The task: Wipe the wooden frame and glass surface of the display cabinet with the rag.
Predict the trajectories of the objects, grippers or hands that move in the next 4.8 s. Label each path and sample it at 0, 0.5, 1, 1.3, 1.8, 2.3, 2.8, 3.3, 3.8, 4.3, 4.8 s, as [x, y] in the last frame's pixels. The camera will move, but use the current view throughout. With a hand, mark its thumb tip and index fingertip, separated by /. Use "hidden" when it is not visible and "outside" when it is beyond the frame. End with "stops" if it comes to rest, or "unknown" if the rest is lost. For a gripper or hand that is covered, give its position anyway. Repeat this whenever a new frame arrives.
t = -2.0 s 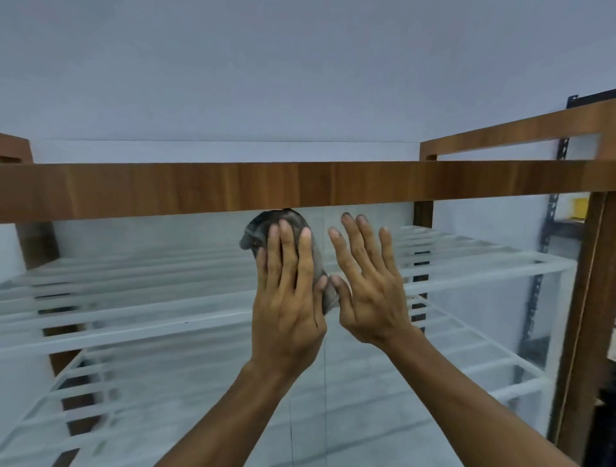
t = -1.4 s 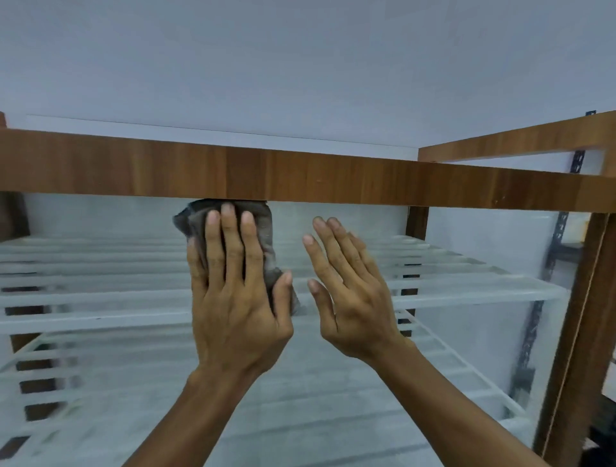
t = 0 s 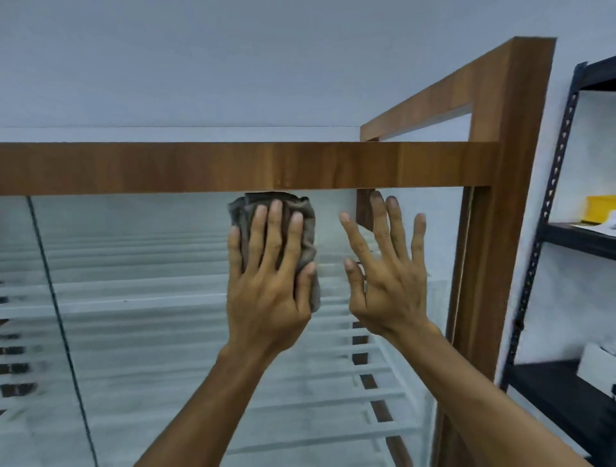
dark gray rag: [274, 247] [378, 237] [439, 230] [431, 238] [343, 243] [185, 250] [31, 262] [30, 258] [64, 280] [104, 314] [152, 290]
left hand: [306, 259]/[289, 212] [414, 240]/[390, 198] [471, 249]/[467, 201] [461, 255]/[457, 209] [364, 256]/[362, 209] [210, 260]/[202, 211] [76, 271]/[36, 222] [80, 265]/[25, 215] [108, 293]/[59, 235] [138, 323]/[111, 279] [185, 298]/[160, 255]
right hand: [349, 249]/[350, 206] [448, 243]/[461, 196] [495, 248]/[508, 209] [490, 250]/[507, 209] [381, 251]/[390, 208] [222, 264]/[228, 215] [121, 268]/[110, 214] [124, 279]/[112, 227] [128, 291]/[115, 242] [141, 316]/[127, 272] [247, 307]/[247, 264]

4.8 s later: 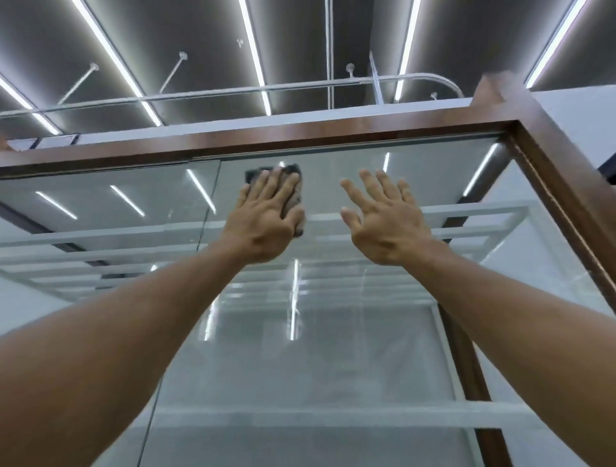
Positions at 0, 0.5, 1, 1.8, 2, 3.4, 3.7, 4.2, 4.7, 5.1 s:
dark gray rag: [275, 199] [355, 180] [428, 175] [437, 206] [390, 212] [194, 269] [198, 267] [303, 265] [384, 246] [480, 243]
left hand: [298, 202]/[289, 169] [386, 183]/[370, 151] [461, 177]/[445, 145] [464, 215]/[462, 180] [417, 219]/[415, 184] [224, 277]/[213, 235] [230, 277]/[219, 233] [333, 278]/[326, 230] [415, 253]/[405, 211] [514, 257]/[502, 212]
right hand: [346, 205]/[347, 172] [422, 204]/[422, 171] [505, 215]/[505, 181] [486, 254]/[498, 210] [456, 247]/[478, 207] [243, 273]/[253, 232] [253, 278]/[255, 238] [387, 268]/[387, 226] [444, 254]/[443, 212] [554, 286]/[562, 240]

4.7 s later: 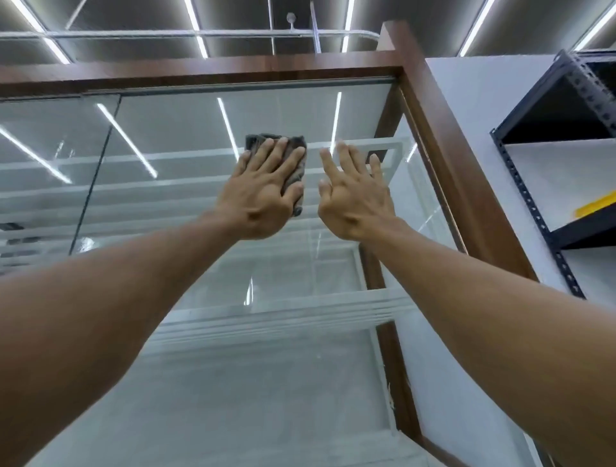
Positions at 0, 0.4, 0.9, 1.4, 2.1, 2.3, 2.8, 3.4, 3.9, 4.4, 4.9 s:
dark gray rag: [274, 172] [354, 168] [378, 163] [267, 184] [75, 203] [76, 242] [168, 213] [258, 225] [349, 187] [414, 189] [355, 212]
left hand: [298, 176]/[294, 141] [376, 177]/[374, 142] [396, 173]/[401, 143] [288, 194]/[289, 154] [99, 213]/[98, 171] [109, 253]/[102, 204] [193, 222]/[186, 178] [277, 239]/[280, 193] [378, 198]/[371, 158] [447, 201]/[436, 160] [380, 224]/[379, 183]
right hand: [323, 177]/[327, 143] [401, 199]/[413, 164] [411, 230]/[396, 190] [316, 220]/[331, 178] [146, 215]/[159, 171] [140, 228]/[152, 185] [205, 221]/[209, 182] [330, 210]/[329, 175] [416, 219]/[417, 183] [450, 228]/[462, 180] [395, 250]/[407, 195]

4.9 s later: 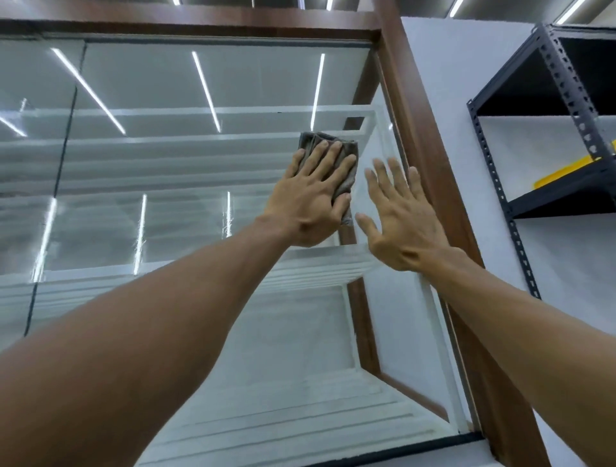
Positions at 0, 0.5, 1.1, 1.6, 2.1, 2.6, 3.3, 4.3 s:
dark gray rag: [326, 176] [210, 186] [14, 231] [110, 200] [220, 212] [296, 217] [390, 200] [181, 253]
left hand: [348, 188]/[349, 150] [232, 199]/[234, 156] [46, 240]/[26, 192] [144, 206]/[116, 163] [248, 226]/[241, 179] [319, 236]/[317, 188] [421, 219]/[417, 175] [206, 273]/[208, 220]
right hand: [360, 211]/[373, 162] [242, 204]/[253, 160] [105, 236]/[115, 186] [185, 226]/[193, 182] [262, 211]/[263, 170] [343, 218]/[336, 178] [428, 220]/[430, 176] [221, 249]/[240, 200]

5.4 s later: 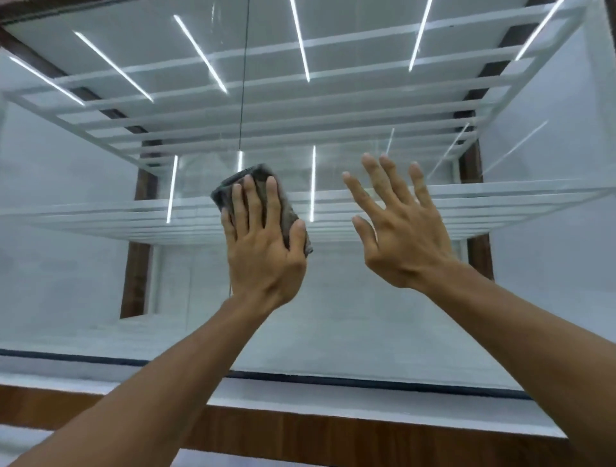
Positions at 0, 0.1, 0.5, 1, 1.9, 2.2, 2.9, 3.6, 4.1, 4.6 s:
dark gray rag: [262, 213] [316, 197] [364, 161] [505, 160] [579, 202] [496, 207] [238, 208] [326, 235] [428, 185] [578, 217]
left hand: [296, 221]/[267, 177] [352, 212]/[331, 160] [401, 174]/[389, 123] [548, 184]/[533, 121] outside [529, 234]/[528, 174] [264, 220]/[246, 173] [357, 253]/[349, 201] [473, 201]/[456, 147] outside
right hand: [357, 215]/[351, 169] [376, 214]/[369, 168] [450, 198]/[452, 149] [578, 182]/[578, 131] outside [539, 229]/[552, 177] [336, 224]/[345, 174] [374, 245]/[376, 195] [491, 235]/[490, 185] outside

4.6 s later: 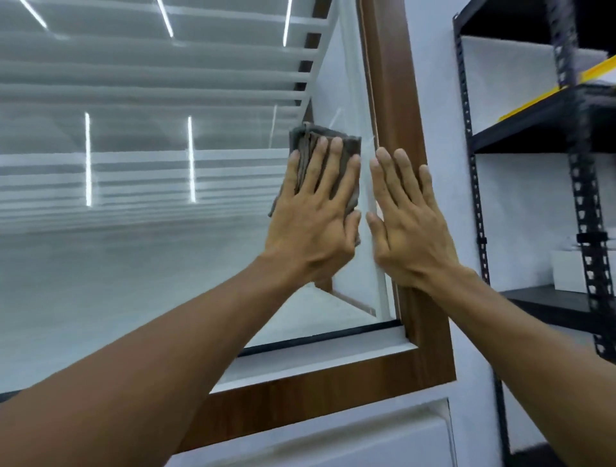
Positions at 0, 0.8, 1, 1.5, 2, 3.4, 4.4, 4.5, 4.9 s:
dark gray rag: [321, 181] [237, 221] [149, 225] outside [28, 277] [357, 252] [349, 307] [353, 299] [271, 312]
left hand: [355, 209]/[349, 155] [262, 250]/[264, 192] [179, 251]/[176, 191] outside [89, 291]/[49, 230] [385, 293]/[394, 238] [370, 346]/[400, 310] [371, 336]/[402, 301] [281, 351]/[317, 311]
right hand: [374, 210]/[382, 157] [275, 237]/[287, 185] [202, 240]/[221, 181] [62, 267]/[55, 200] [116, 270]/[110, 212] [387, 300]/[410, 247] [358, 350]/[415, 293] [358, 350]/[414, 292] [303, 331]/[331, 275]

